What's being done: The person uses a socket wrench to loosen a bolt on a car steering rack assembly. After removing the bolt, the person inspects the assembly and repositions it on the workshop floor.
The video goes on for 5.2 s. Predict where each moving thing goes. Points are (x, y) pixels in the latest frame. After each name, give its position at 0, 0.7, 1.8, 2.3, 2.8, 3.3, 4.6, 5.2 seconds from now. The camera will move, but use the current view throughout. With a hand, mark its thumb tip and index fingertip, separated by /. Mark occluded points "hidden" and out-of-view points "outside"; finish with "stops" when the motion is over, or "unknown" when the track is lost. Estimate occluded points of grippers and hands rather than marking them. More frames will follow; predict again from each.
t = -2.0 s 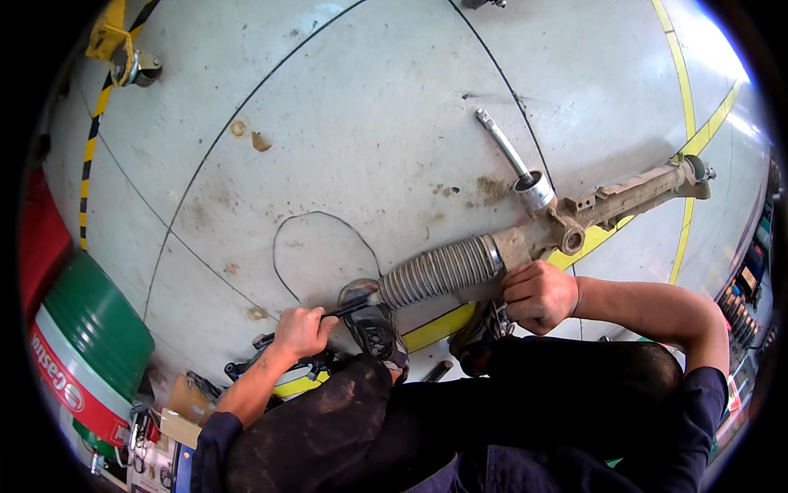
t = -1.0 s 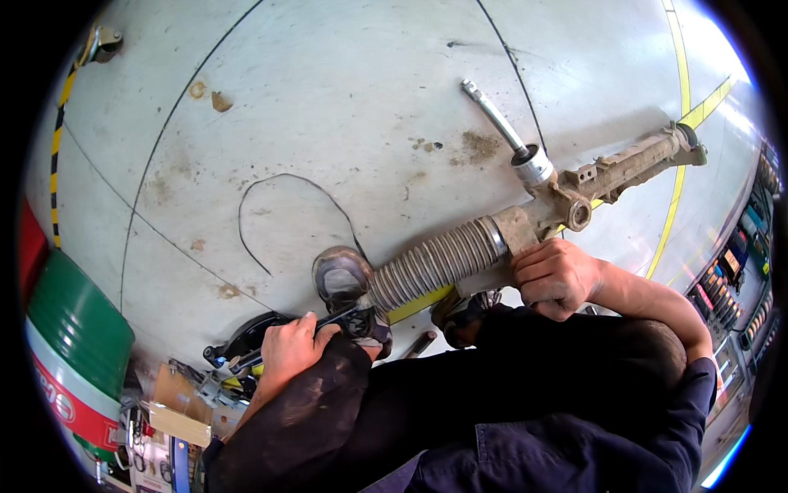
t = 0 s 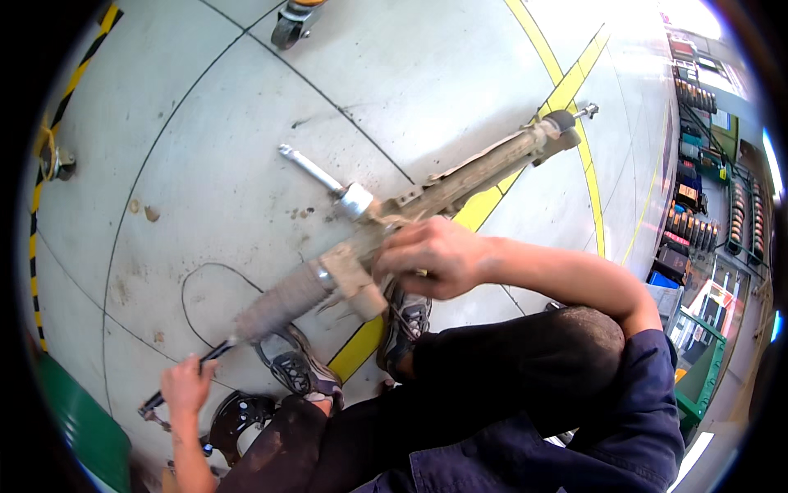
car steering rack assembly: (425, 203) (279, 192) (172, 280) (185, 278) (205, 301) (229, 329) (206, 328) (199, 334)
left hand: (208, 361)/(192, 371) (60, 274)/(56, 262) (199, 261)/(185, 266) (219, 269)/(198, 265) (232, 293)/(223, 292) (239, 325)/(235, 319) (274, 322)/(254, 315) (268, 332)/(251, 325)
right hand: (407, 276)/(385, 269) (533, 171)/(521, 150) (387, 300)/(407, 301) (399, 302)/(418, 304) (419, 325)/(428, 323) (414, 355)/(419, 353) (445, 328)/(447, 319) (423, 342)/(427, 330)

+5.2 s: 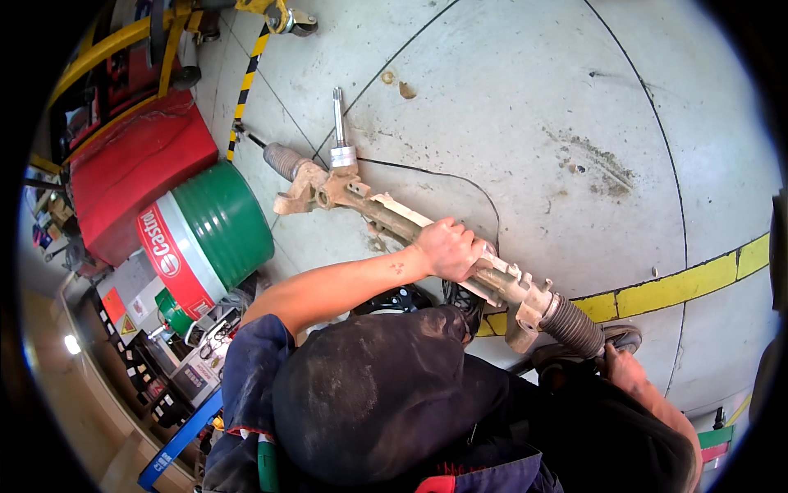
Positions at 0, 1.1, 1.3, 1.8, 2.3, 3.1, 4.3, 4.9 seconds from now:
car steering rack assembly: (412, 228) (427, 234) (427, 235) (419, 230) (410, 227) (446, 252) (438, 246) (415, 242)
left hand: (480, 263)/(468, 247) (463, 245)/(462, 238) (459, 245)/(460, 237) (481, 262)/(477, 244) (484, 260)/(474, 243) (466, 245)/(457, 242) (474, 262)/(475, 255) (485, 271)/(478, 257)
right hand: (596, 364)/(607, 356) (589, 369)/(599, 363) (596, 376)/(606, 370) (596, 379)/(607, 372) (592, 363)/(604, 352) (589, 373)/(599, 366) (616, 385)/(627, 384) (610, 372)/(619, 378)

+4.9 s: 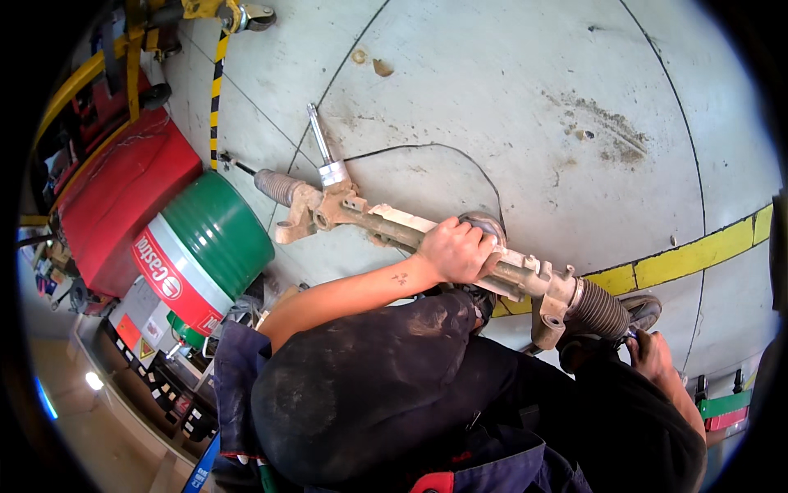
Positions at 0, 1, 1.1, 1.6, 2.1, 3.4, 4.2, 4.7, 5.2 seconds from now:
car steering rack assembly: (412, 234) (429, 241) (425, 244) (428, 239) (426, 222) (420, 250) (431, 246) (468, 249) (469, 242)
left hand: (490, 257)/(481, 243) (519, 266)/(524, 220) (474, 269)/(491, 223) (425, 252)/(440, 223) (424, 232)/(428, 198) (431, 254)/(434, 243) (425, 305)/(451, 256) (567, 302)/(592, 246) (551, 305)/(566, 248)
right hand: (630, 344)/(639, 349) (650, 344)/(664, 347) (647, 343)/(661, 346) (650, 336)/(664, 335) (669, 319)/(682, 327) (635, 345)/(643, 341) (628, 333)/(637, 332) (619, 337)/(623, 338) (612, 326)/(621, 325)

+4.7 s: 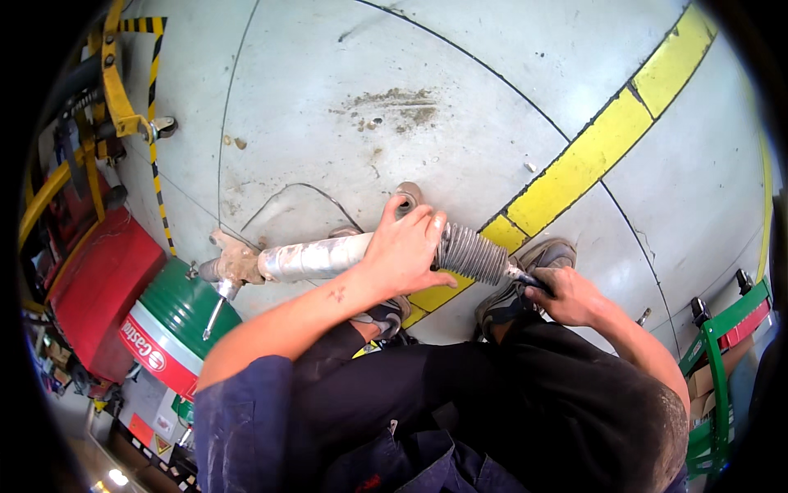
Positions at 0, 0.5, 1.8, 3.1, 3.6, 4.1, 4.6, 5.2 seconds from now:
car steering rack assembly: (323, 256) (318, 250) (348, 257) (323, 314) (325, 326) (293, 281) (298, 282) (311, 313)
left hand: (446, 277)/(444, 214) (431, 285)/(426, 227) (443, 284)/(457, 235) (423, 422)/(430, 366) (429, 436)/(439, 377) (487, 392)/(503, 325) (499, 386)/(509, 331) (370, 340)/(403, 302)
right hand: (529, 293)/(542, 293) (512, 283)/(530, 280) (514, 298)/(524, 296) (529, 449)/(553, 433) (559, 469)/(571, 443) (591, 395)/(594, 377) (592, 379)/(594, 359) (576, 410)/(580, 390)

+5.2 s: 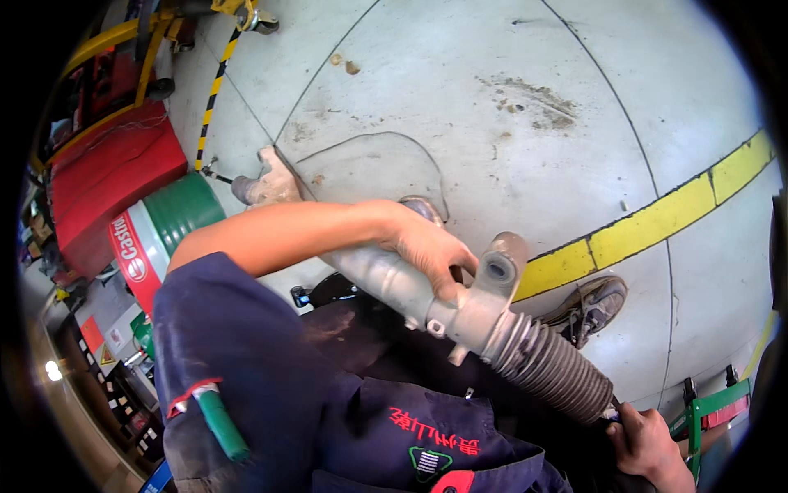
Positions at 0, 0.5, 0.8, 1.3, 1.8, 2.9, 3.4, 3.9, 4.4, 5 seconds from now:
car steering rack assembly: (369, 269) (390, 265) (383, 265) (369, 223) (408, 263) (346, 245) (350, 244) (346, 246) (327, 248) (424, 191)
left hand: (442, 316)/(471, 288) (527, 278)/(485, 284) (529, 306)/(485, 307) (526, 294)/(507, 303) (590, 274)/(591, 228) (529, 415)/(531, 360) (530, 417)/(547, 358) (545, 412)/(548, 366) (529, 411)/(542, 361) (570, 122)/(547, 91)
right hand: (608, 433)/(612, 416) (612, 400)/(614, 388) (602, 396)/(606, 389) (607, 391)/(617, 373) (610, 418)/(622, 416) (605, 424)/(608, 405) (613, 428)/(618, 410) (605, 411)/(612, 393) (597, 399)/(605, 388) (662, 245)/(666, 236)

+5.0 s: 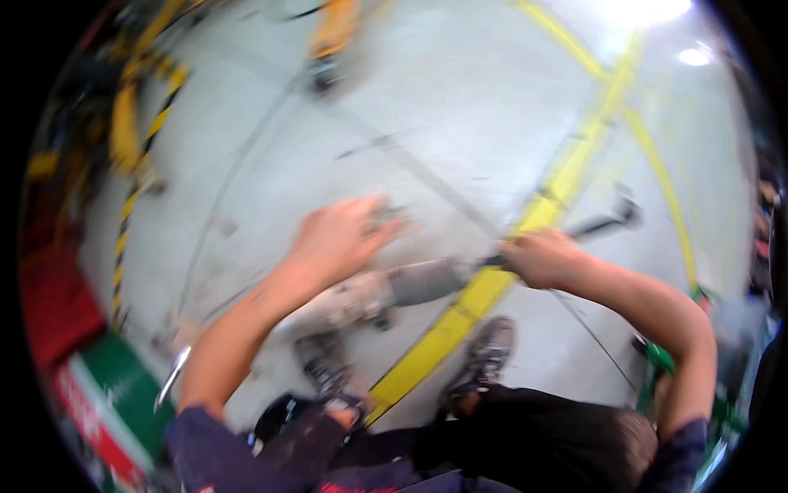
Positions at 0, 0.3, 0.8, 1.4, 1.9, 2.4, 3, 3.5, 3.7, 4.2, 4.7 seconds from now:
car steering rack assembly: (314, 312) (314, 308) (354, 292) (324, 300) (257, 291) (262, 284) stops
left hand: (396, 227)/(377, 208) (286, 357)/(278, 324) (326, 361)/(317, 305) (335, 335)/(332, 288) (300, 291)/(294, 245) (213, 259)/(204, 258) (236, 242)/(227, 221) (230, 245)/(227, 236) stops
right hand: (516, 269)/(517, 261) (510, 275)/(511, 260) (563, 261)/(564, 244) (480, 340)/(475, 324) (500, 307)/(502, 297) (528, 253)/(530, 250) (500, 248)/(507, 245) (508, 271)/(512, 267) (512, 267)/(516, 264) (513, 270)/(516, 268) (509, 276)/(514, 271)

